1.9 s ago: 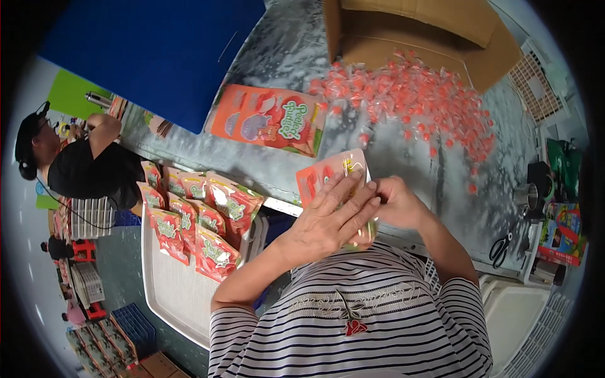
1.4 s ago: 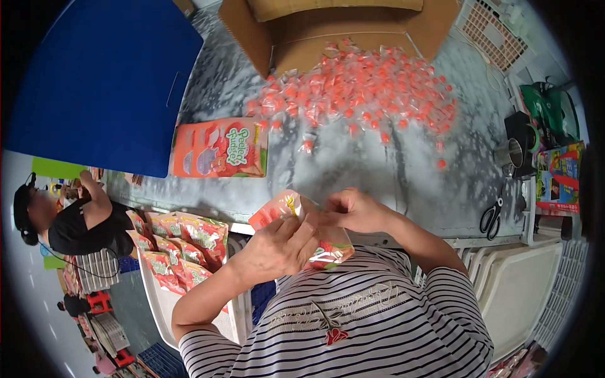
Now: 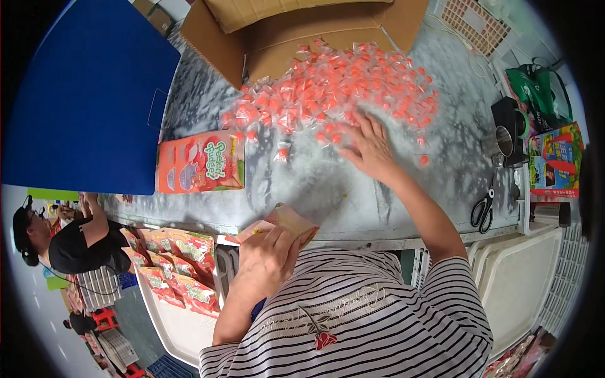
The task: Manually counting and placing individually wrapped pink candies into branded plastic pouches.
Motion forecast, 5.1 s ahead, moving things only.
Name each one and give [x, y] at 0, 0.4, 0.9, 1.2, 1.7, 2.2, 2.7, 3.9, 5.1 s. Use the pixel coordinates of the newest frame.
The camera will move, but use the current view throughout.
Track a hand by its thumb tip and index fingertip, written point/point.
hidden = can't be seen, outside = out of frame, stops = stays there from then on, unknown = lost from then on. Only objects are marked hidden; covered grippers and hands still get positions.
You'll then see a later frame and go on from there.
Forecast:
pink Peeled Fudge pouch: [279, 228] [254, 232] [246, 236] [247, 233] [252, 235] [257, 233] [260, 228] [252, 233] [257, 227]
handful of wrapped pink candies: hidden [329, 190] [321, 196] [332, 195] [331, 201] [334, 194] [288, 214] hidden hidden
left hand: [295, 244]/[290, 243] [261, 239]/[256, 240] [252, 242]/[245, 243] [255, 240]/[248, 240] [263, 242]/[255, 244] [270, 240]/[261, 241] [296, 238]/[287, 233] [274, 246]/[264, 248] [276, 237]/[268, 235]
right hand: [343, 149]/[346, 122] [390, 148]/[387, 139] [326, 192]/[324, 172] [331, 202]/[327, 186] [333, 194]/[330, 166] [338, 199]/[334, 186] [298, 218]/[302, 207] [307, 141]/[301, 128] [289, 184]/[283, 147]

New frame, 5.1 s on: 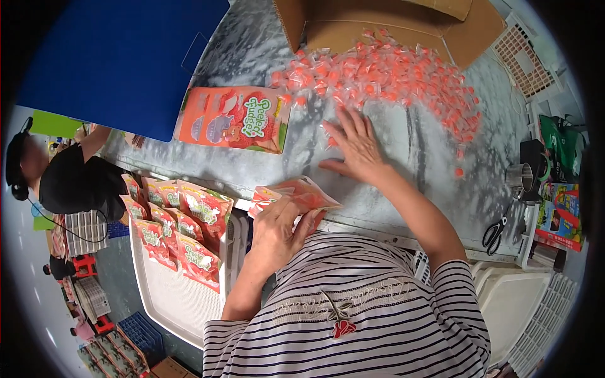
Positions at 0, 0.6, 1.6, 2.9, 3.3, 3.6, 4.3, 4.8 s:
pink Peeled Fudge pouch: [295, 198] [294, 191] [301, 192] [273, 201] [283, 201] [286, 200] [285, 200] [279, 203]
handful of wrapped pink candies: [340, 137] [377, 152] [324, 180] hidden hidden hidden hidden hidden
left hand: [314, 214]/[306, 210] [311, 204]/[308, 196] [321, 204]/[317, 199] [267, 207]/[257, 216] [282, 208]/[274, 212] [289, 209]/[280, 210] [291, 209]/[282, 210] [287, 212]/[278, 213]
right hand: [325, 162]/[329, 123] [365, 145]/[366, 145] [352, 145]/[329, 134] [433, 138]/[434, 128] [448, 162]/[444, 154] [417, 166]/[415, 153] [391, 133]/[385, 125] [353, 151]/[344, 143]

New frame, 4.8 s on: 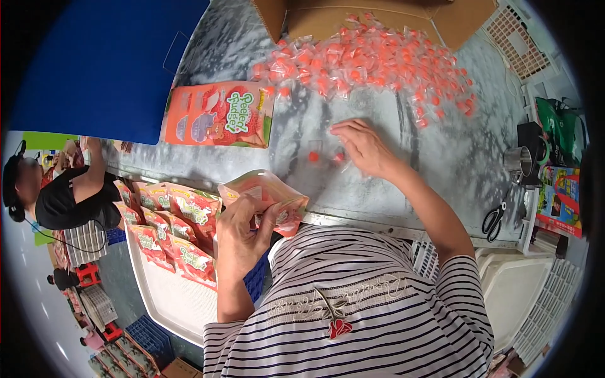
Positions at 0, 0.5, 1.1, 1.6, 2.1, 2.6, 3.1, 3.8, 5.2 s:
pink Peeled Fudge pouch: [266, 200] [266, 202] [271, 200] [287, 194] [294, 182] [285, 182] [296, 212] [290, 191] [314, 196]
handful of wrapped pink candies: [336, 153] [343, 153] [343, 151] [370, 155] hidden hidden hidden hidden hidden
left hand: [275, 209]/[265, 210] [276, 212]/[266, 213] [281, 210]/[269, 212] [299, 213]/[290, 211] [328, 198]/[317, 195] [335, 203]/[323, 201] [342, 236]/[340, 234] [317, 212]/[301, 217] [274, 188]/[281, 188]
right hand: [342, 140]/[333, 132] [352, 151]/[348, 137] [342, 185]/[334, 137] [358, 154]/[360, 149] [340, 166]/[336, 154] [319, 142]/[314, 141] [316, 238]/[333, 218] [369, 178]/[353, 155] [348, 164]/[341, 163]

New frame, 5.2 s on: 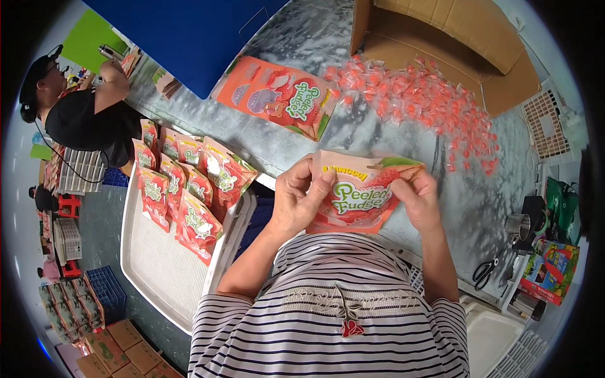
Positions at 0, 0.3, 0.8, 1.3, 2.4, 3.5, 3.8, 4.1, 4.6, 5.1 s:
pink Peeled Fudge pouch: [359, 194] [358, 202] [362, 209] [226, 210] [208, 229] hidden hidden hidden [201, 222] [201, 222]
left hand: [330, 174]/[334, 176] [350, 188]/[352, 181] [352, 191]/[359, 183] [225, 214]/[231, 209] [172, 212]/[158, 212] [278, 97]/[252, 92] [279, 104]/[251, 98] [281, 105]/[256, 98] [284, 103]/[266, 96] [287, 103]/[269, 98]
right hand: [394, 177]/[387, 174] [381, 183]/[372, 180] [396, 184]/[391, 182] [262, 168]/[256, 167] [318, 118]/[341, 107] [308, 148]/[317, 136] [312, 140]/[315, 131] [345, 121]/[344, 110] [336, 106]/[332, 110] [332, 104]/[331, 112]

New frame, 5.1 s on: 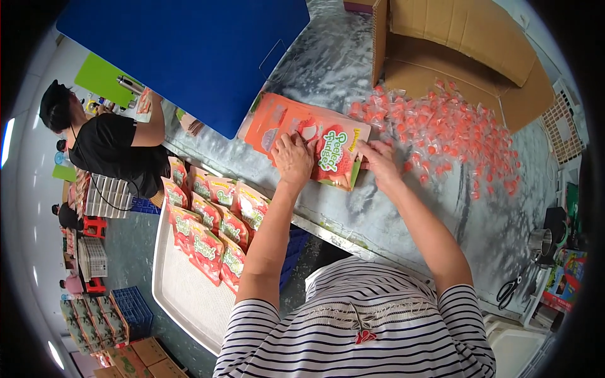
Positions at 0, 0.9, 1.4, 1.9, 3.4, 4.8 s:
pink Peeled Fudge pouch: [324, 149] [343, 209] [375, 223] [379, 239] [373, 236] [378, 227]
handful of wrapped pink candies: hidden hidden hidden hidden [416, 163] [414, 216]
left hand: [313, 141]/[295, 136] [363, 181]/[361, 169] [389, 214]/[410, 195] [378, 235]/[395, 223] [377, 256]/[375, 253] [379, 236]/[382, 229]
right hand: [358, 141]/[357, 148] [382, 210]/[386, 217] [400, 212]/[407, 222] [395, 229]/[391, 236] [402, 164]/[413, 147] [409, 214]/[410, 203]

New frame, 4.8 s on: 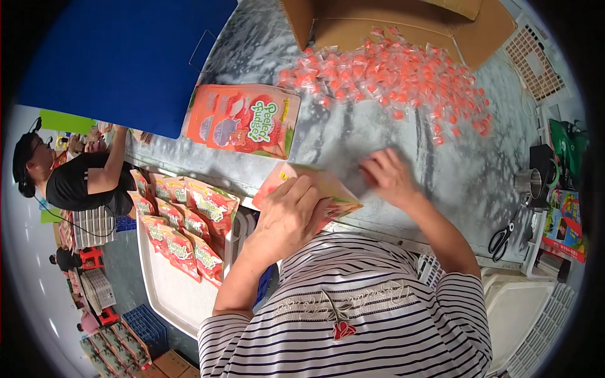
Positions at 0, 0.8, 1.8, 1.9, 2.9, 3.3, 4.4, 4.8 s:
pink Peeled Fudge pouch: [307, 194] [319, 182] [321, 193] [318, 193] [304, 192] [306, 189] [320, 180] [315, 177]
handful of wrapped pink candies: [371, 174] [347, 163] hidden hidden hidden hidden hidden hidden
handful of wrapped pink candies: hidden hidden [402, 145] [401, 153] [389, 161] [392, 162] [355, 161] hidden
left hand: [322, 203]/[321, 195] [341, 192]/[340, 183] [315, 201]/[314, 196] [314, 201]/[313, 196] [297, 198]/[295, 192] [298, 196]/[297, 190] [341, 199]/[341, 191] [347, 201]/[349, 192]
right hand: [365, 173]/[363, 160] [355, 168]/[348, 153] [407, 144]/[411, 125] [413, 143]/[413, 126] [393, 163]/[401, 135] [396, 173]/[409, 140] [359, 131]/[350, 128] [345, 162]/[342, 151]

